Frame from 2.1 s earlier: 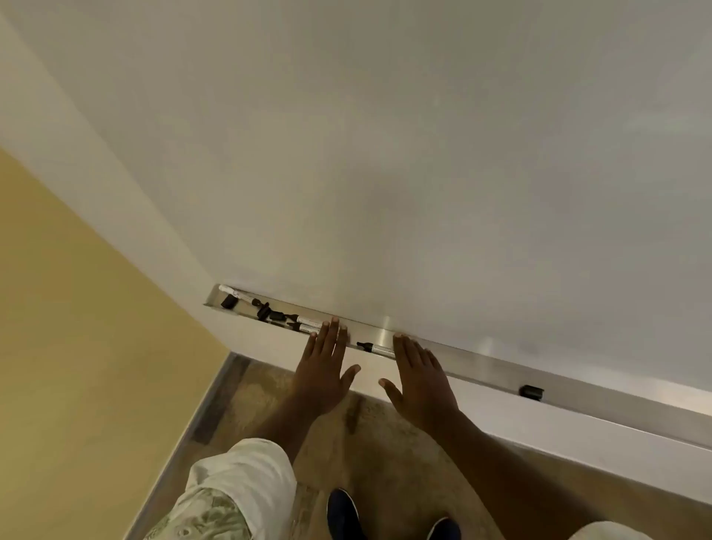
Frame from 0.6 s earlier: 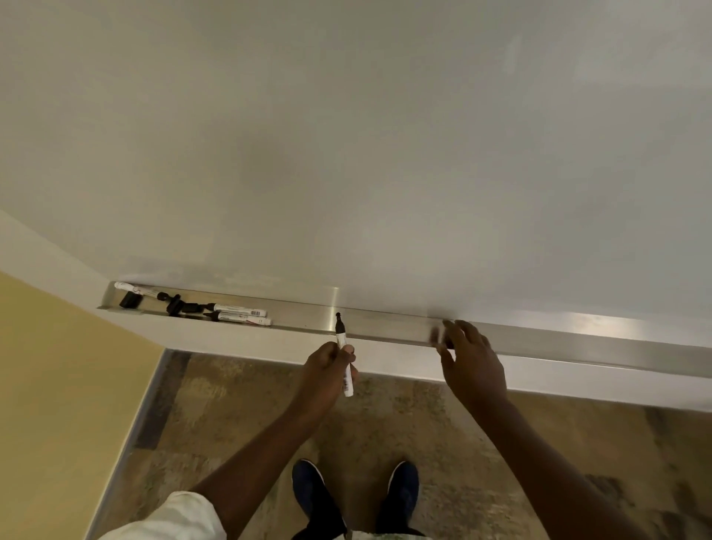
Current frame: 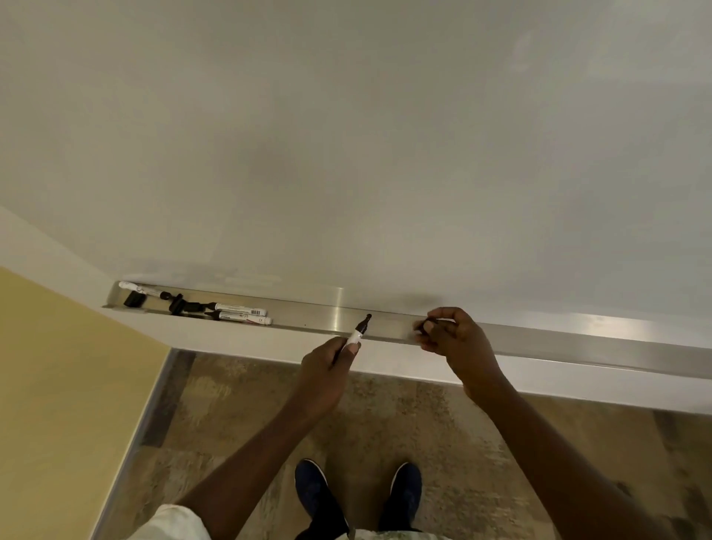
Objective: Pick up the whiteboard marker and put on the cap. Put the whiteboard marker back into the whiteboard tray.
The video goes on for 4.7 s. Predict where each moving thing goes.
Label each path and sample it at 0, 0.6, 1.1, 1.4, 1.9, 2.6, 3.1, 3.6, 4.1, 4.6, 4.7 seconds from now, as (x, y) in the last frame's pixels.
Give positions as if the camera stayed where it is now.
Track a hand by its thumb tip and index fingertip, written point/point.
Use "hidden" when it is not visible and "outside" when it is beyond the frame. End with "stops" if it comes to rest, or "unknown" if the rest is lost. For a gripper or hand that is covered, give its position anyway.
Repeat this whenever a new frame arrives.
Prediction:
white whiteboard marker: (353, 340) (332, 341) (318, 348) (331, 360) (316, 376) (297, 344) (376, 311) (393, 333) (419, 337) stops
black marker cap: (425, 326) (375, 300) (346, 313) (365, 334) (352, 366) (323, 324) (348, 295) (371, 331) stops
left hand: (353, 343)/(361, 349) (333, 340)/(343, 330) (320, 342)/(329, 342) (330, 359)/(345, 352) (320, 382)/(323, 372) (296, 344)/(304, 341) (339, 362)/(319, 318) (327, 378)/(313, 324) (328, 377)/(315, 323) (223, 347)/(215, 332) (205, 344)/(196, 331)
right hand: (430, 322)/(427, 316) (395, 290)/(380, 293) (371, 297)/(351, 300) (359, 290)/(358, 330) (353, 292)/(282, 317) (331, 315)/(287, 319) (359, 312)/(357, 300) (404, 346)/(389, 329) (375, 352)/(374, 331) (259, 342)/(252, 323) (247, 340)/(237, 321)

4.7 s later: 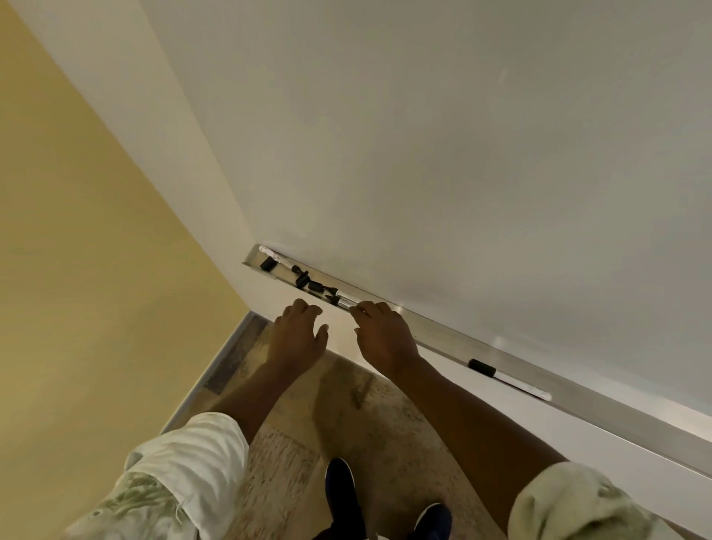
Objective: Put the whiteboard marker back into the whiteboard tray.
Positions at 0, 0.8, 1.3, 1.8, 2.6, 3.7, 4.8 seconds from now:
white marker with red label: (343, 304) (357, 312) (338, 310) (314, 325) (317, 302) (452, 378) (466, 390)
black marker cap: (315, 286) (315, 286) (315, 286) (312, 286) (355, 281) (488, 365) (495, 382)
left hand: (326, 324)/(319, 309) (332, 310)/(328, 315) (330, 302)/(337, 312) (301, 306)/(309, 315) (314, 294)/(325, 301) (490, 377)/(486, 360) (481, 387)/(481, 385)
right hand: (362, 333)/(357, 313) (360, 317)/(367, 305) (336, 309)/(341, 305) (317, 283)/(318, 280) (361, 277)/(356, 277) (511, 352)/(481, 356) (515, 373)/(498, 371)

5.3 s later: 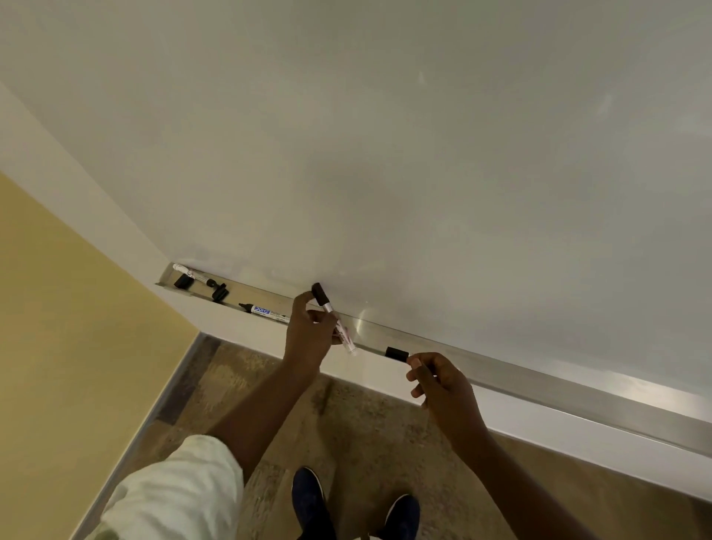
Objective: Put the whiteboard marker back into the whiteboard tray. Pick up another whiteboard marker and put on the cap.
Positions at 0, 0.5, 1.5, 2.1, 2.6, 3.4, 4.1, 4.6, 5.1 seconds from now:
white marker with red label: (339, 327) (349, 334) (352, 340) stops
black marker cap: (319, 294) (320, 318) (329, 332) stops
white marker with blue label: (266, 313) (266, 313) (266, 313) (266, 313) (257, 309) (286, 298) (324, 317) (338, 340) (351, 352)
black marker cap: (220, 293) (220, 293) (220, 293) (220, 293) (217, 291) (236, 295) (286, 304) (295, 321) (314, 332)
left hand: (336, 317)/(320, 294) (342, 324)/(317, 308) (347, 329)/(321, 317) (222, 307)/(204, 299) (218, 294)/(213, 294) (237, 299)/(232, 299) (271, 307)/(278, 295) (278, 307)/(362, 308) (303, 320)/(373, 334)
right hand: (415, 360)/(409, 362) (400, 368)/(405, 345) (407, 387)/(414, 347) (293, 346)/(292, 313) (269, 326)/(263, 302) (290, 307)/(286, 293) (324, 327)/(314, 308) (319, 346)/(326, 335) (334, 357)/(344, 342)

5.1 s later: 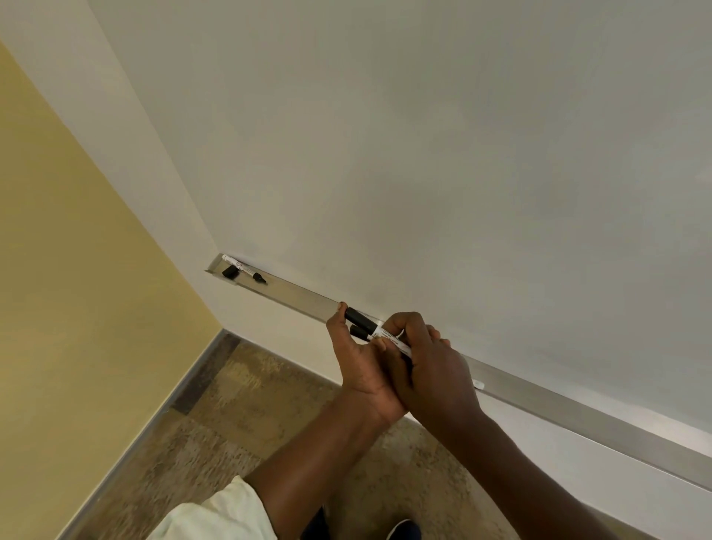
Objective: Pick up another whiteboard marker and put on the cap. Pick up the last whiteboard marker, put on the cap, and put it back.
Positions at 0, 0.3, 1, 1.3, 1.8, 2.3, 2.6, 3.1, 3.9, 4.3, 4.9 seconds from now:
white marker with blue label: (393, 341) (399, 351) (446, 357) (456, 356) (461, 367) stops
black marker cap: (359, 320) (366, 332) (424, 348) hidden hidden hidden (429, 356) stops
left hand: (355, 304)/(416, 325) (364, 317)/(423, 334) (431, 345)/(435, 345) (435, 346)/(437, 347) (431, 357)/(437, 357) (430, 364)/(443, 355) (430, 360)/(433, 348) (326, 334)/(318, 307) (230, 278)/(225, 273) (228, 270)/(226, 272) (226, 271)/(228, 269)
right hand: (381, 340)/(389, 329) (389, 349)/(392, 339) (452, 363)/(446, 347) (472, 376)/(482, 352) (481, 417)/(507, 384) (479, 421)/(506, 387) (478, 417)/(502, 382) (386, 366)/(394, 331) (267, 311)/(272, 290) (244, 292)/(246, 276) (253, 275)/(257, 276)

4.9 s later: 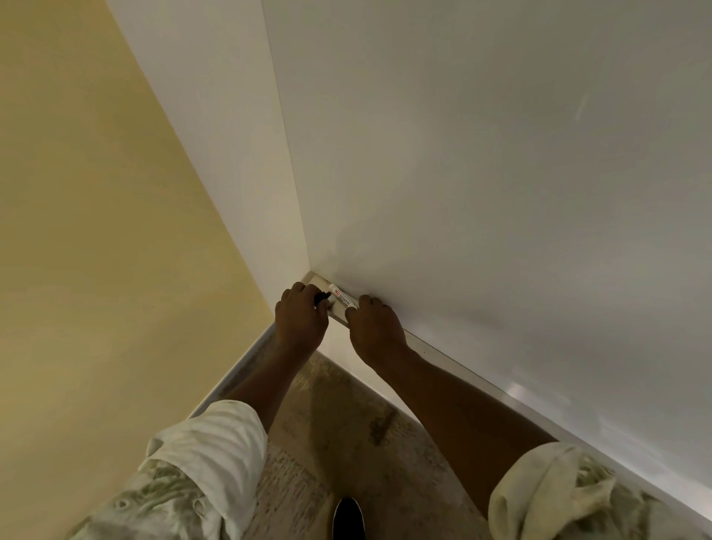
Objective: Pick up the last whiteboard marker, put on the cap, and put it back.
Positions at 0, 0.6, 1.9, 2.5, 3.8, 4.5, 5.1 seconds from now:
white marker with red label: (345, 298) (386, 310) (708, 531) outside (600, 504) (543, 425) (537, 433)
black marker cap: (322, 297) (338, 314) (614, 478) (612, 504) (563, 466) hidden hidden
left hand: (321, 301)/(322, 298) (342, 318)/(342, 308) (605, 478)/(624, 460) (652, 498)/outside (576, 446)/(602, 465) (508, 413)/(526, 406) (507, 422)/(520, 411)
right hand: (354, 313)/(355, 311) (392, 340)/(398, 329) outside/(694, 508) outside (610, 522)/(589, 497) (592, 516)/(628, 474) (586, 519)/(620, 475)

